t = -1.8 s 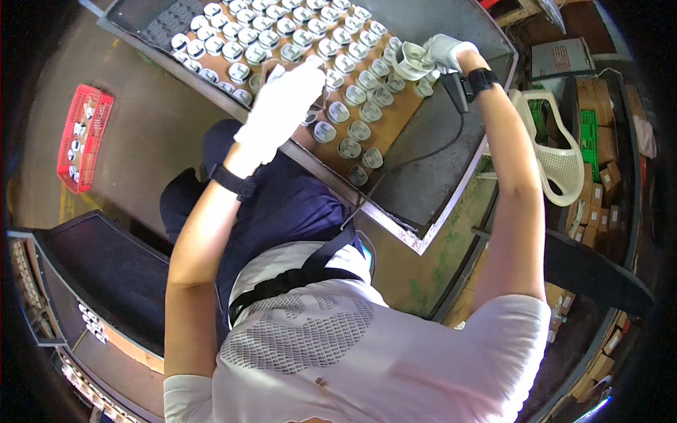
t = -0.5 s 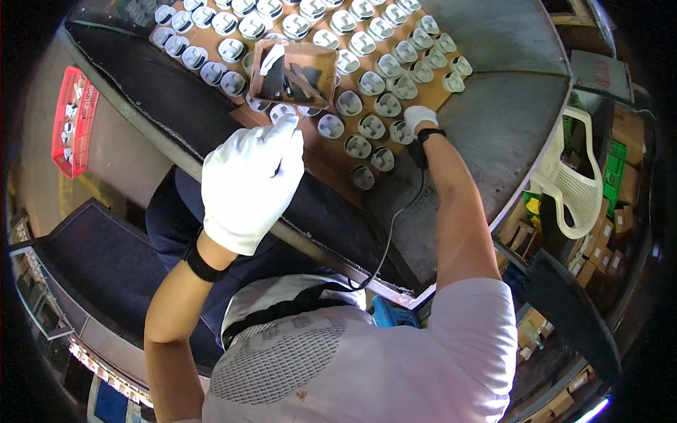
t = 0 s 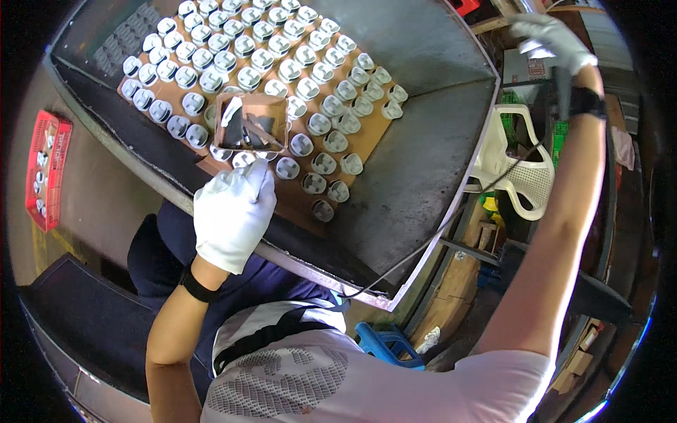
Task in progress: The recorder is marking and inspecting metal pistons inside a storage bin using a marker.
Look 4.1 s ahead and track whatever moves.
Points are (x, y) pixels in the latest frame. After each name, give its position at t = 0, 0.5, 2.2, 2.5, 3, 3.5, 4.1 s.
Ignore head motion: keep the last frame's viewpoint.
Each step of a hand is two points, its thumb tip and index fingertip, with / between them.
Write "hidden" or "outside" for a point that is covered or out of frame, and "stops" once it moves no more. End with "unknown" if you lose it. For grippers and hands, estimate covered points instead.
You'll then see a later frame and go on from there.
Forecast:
silver metal piston: (534, 47) (480, 20) (376, 133) stops
silver metal piston: (392, 109) (392, 109) (392, 109) (392, 109) (394, 106) (367, 76) (315, 86)
left hand: (265, 178)/(267, 164) (259, 180)/(259, 164) (248, 187)/(257, 170) (242, 197)/(252, 176) (238, 199)/(249, 176) (247, 198)/(252, 180) (265, 177)/(261, 173)
right hand: (517, 25)/(510, 20) (471, 4)/(476, 7) (364, 138)/(371, 139) (388, 106)/(389, 109) (393, 104)/(394, 103) (363, 90)/(366, 82) (326, 111)/(327, 86)

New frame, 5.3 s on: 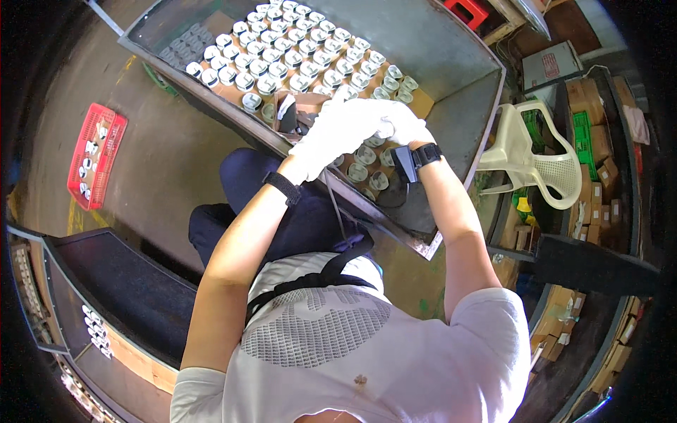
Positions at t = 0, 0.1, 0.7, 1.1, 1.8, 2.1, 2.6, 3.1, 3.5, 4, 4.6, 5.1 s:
silver metal piston: (374, 119) (376, 120) (359, 117) (351, 114) (340, 106) (334, 104) (337, 102) (342, 101) (342, 96) (343, 99) (344, 96) (385, 89)
left hand: (366, 127)/(377, 117) (367, 126)/(378, 116) (358, 130)/(359, 111) (342, 120)/(346, 103) (348, 122)/(350, 111) (340, 119)/(346, 96) (352, 127)/(346, 96) (349, 126)/(342, 95) (348, 118)/(345, 98) (348, 121)/(344, 100) (342, 128)/(348, 109) (325, 127)/(340, 118)
right hand: (373, 117)/(365, 110) (374, 116)/(365, 109) (362, 110)/(353, 104) (355, 107)/(347, 100) (352, 103)/(342, 81) (349, 99)/(342, 83) (351, 91)/(337, 75) (343, 103)/(340, 92) (336, 105)/(334, 89) (338, 112)/(338, 96) (338, 104)/(341, 88) (366, 103)/(383, 89)

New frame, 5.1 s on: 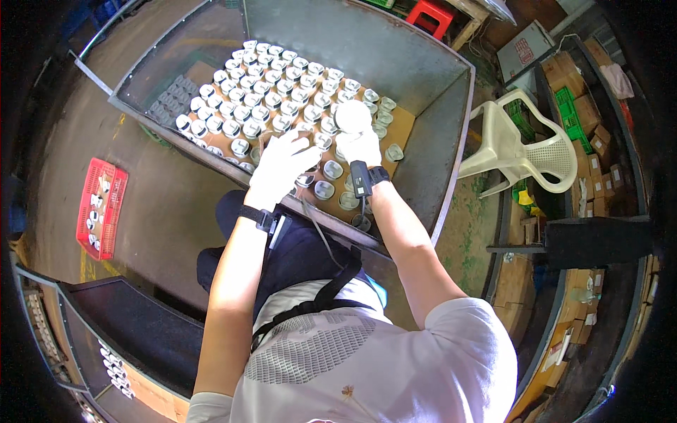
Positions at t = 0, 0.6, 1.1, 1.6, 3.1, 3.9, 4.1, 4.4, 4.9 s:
silver metal piston: (353, 116) (353, 119) (350, 120) (358, 119) (338, 123) (327, 133) (331, 130) stops
left hand: (302, 163)/(314, 152) (303, 161)/(312, 154) (304, 161)/(313, 154) (304, 161)/(312, 155) (304, 162)/(312, 154) (320, 156)/(319, 141) (311, 161)/(315, 151) stops
right hand: (339, 133)/(353, 116) (336, 138)/(349, 120) (332, 140)/(344, 117) (336, 134)/(348, 116) (328, 137)/(330, 117) (322, 139)/(321, 125) (326, 138)/(321, 124) stops

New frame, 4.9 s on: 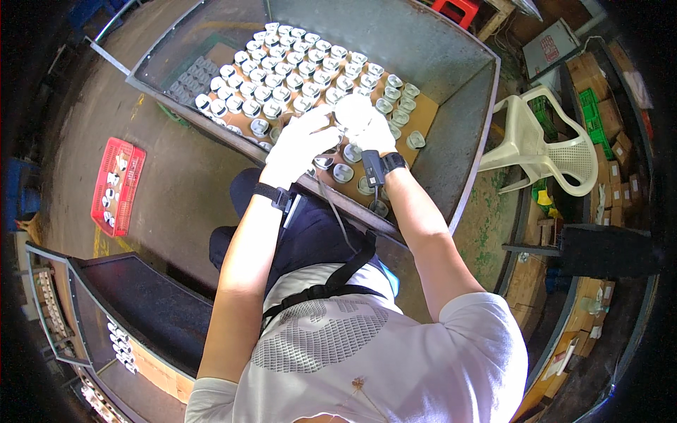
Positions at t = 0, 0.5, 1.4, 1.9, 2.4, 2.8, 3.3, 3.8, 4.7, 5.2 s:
silver metal piston: (353, 111) (369, 106) (341, 126) (336, 125) (318, 114) (327, 114) (331, 128) (325, 124) (320, 120) (321, 121)
left hand: (330, 141)/(334, 129) (326, 140)/(333, 132) (335, 145)/(325, 118) (332, 140)/(331, 122) (318, 129)/(327, 114) (313, 136)/(321, 127) (332, 140)/(321, 119) (330, 131)/(328, 114) (328, 130)/(326, 110) unknown
right hand: (351, 121)/(345, 106) (355, 117)/(357, 99) (344, 125)/(338, 114) (344, 122)/(338, 109) (332, 130)/(327, 107) (342, 115)/(336, 113) (346, 121)/(337, 115) (344, 113)/(338, 100) stops

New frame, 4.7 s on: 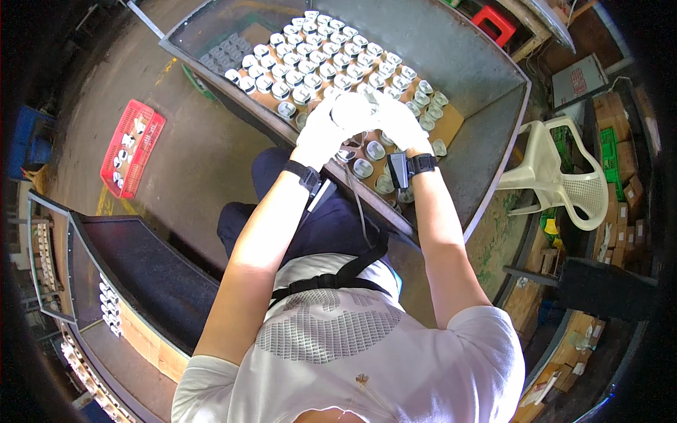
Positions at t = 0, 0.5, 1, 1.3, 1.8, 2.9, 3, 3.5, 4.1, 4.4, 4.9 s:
silver metal piston: (352, 111) (352, 112) (352, 113) (355, 113) (367, 99) (368, 100) (368, 100) (367, 99) (396, 83) (409, 85) (405, 88)
right hand: (376, 106)/(372, 95) (376, 106)/(372, 93) (372, 110)/(365, 100) (371, 114)/(365, 107) (381, 103)/(378, 94) (381, 104)/(376, 94) (382, 104)/(377, 94) (380, 107)/(375, 100) (388, 103)/(388, 91) (410, 93)/(402, 85) (397, 100)/(393, 95)

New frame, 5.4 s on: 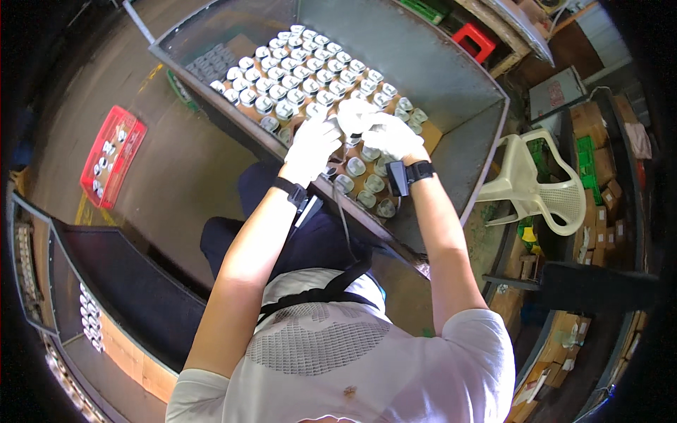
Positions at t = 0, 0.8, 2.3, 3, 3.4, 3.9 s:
silver metal piston: (354, 115) (339, 136) (339, 136) (342, 136) (360, 133) (362, 136)
left hand: (333, 131)/(337, 112) (346, 137)/(341, 118) (334, 128)/(341, 112) (334, 116)/(345, 117) (338, 114)/(348, 109) (337, 121)/(346, 110)
right hand: (365, 139)/(362, 124) (358, 146)/(353, 128) (365, 115)/(353, 117) (362, 139)/(356, 124) (374, 143)/(370, 132) (374, 144)/(368, 131)

